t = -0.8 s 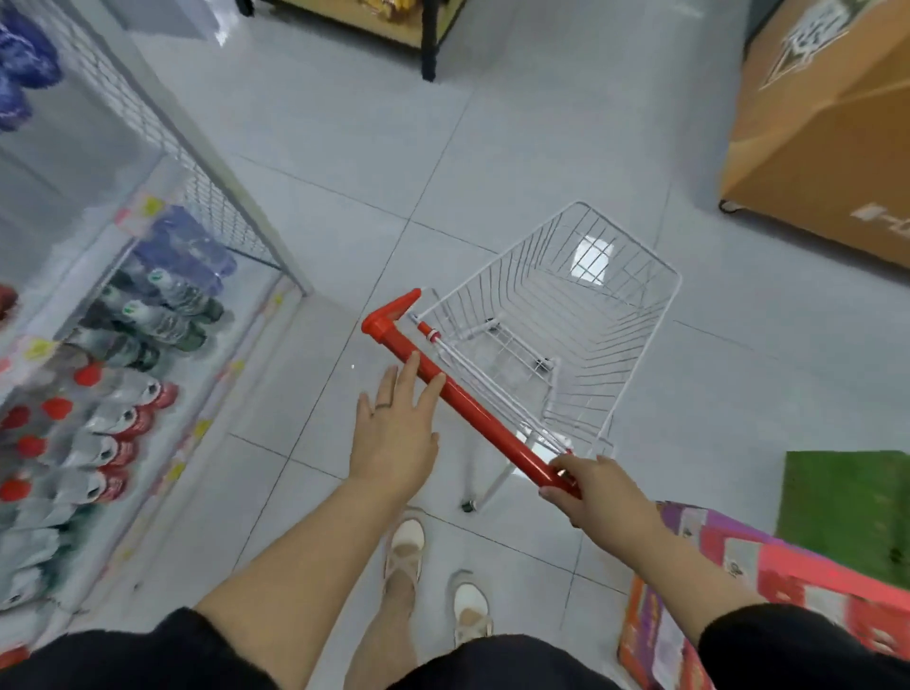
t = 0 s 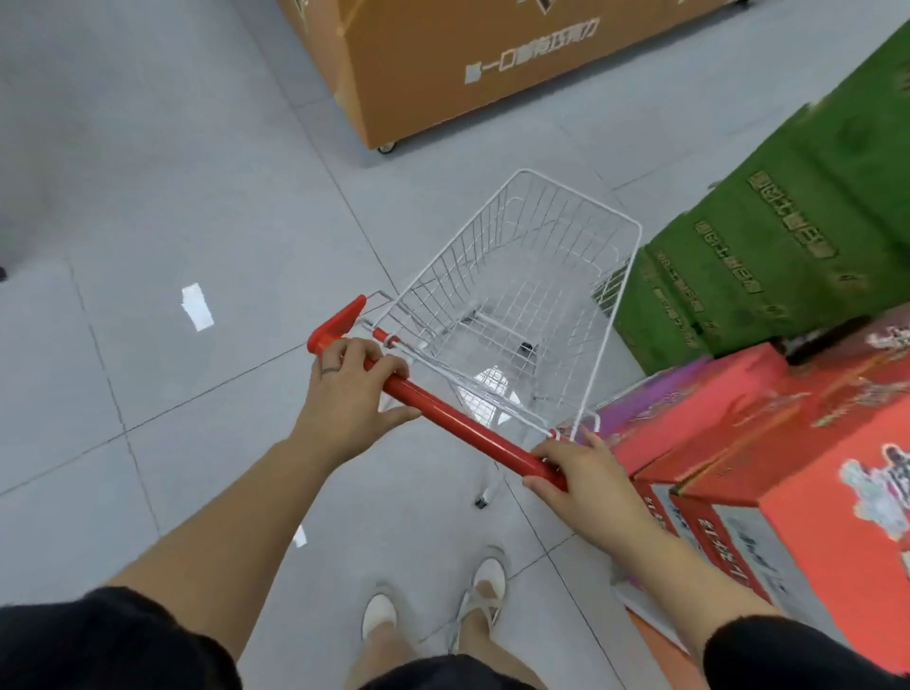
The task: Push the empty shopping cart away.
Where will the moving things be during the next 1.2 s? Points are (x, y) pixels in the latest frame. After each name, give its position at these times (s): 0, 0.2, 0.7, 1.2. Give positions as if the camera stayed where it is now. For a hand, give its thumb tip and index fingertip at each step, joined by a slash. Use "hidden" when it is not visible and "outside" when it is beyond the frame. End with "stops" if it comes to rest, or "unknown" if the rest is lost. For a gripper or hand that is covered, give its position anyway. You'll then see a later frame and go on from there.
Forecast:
white wire shopping cart with red handle: (495, 320) (544, 289) (639, 275) (659, 272)
left hand: (419, 412)/(401, 375) (459, 370)/(447, 335) (540, 315)/(538, 283) (545, 310)/(546, 278)
right hand: (521, 465)/(526, 451) (551, 435)/(556, 424) (586, 406)/(596, 408) (592, 406)/(604, 408)

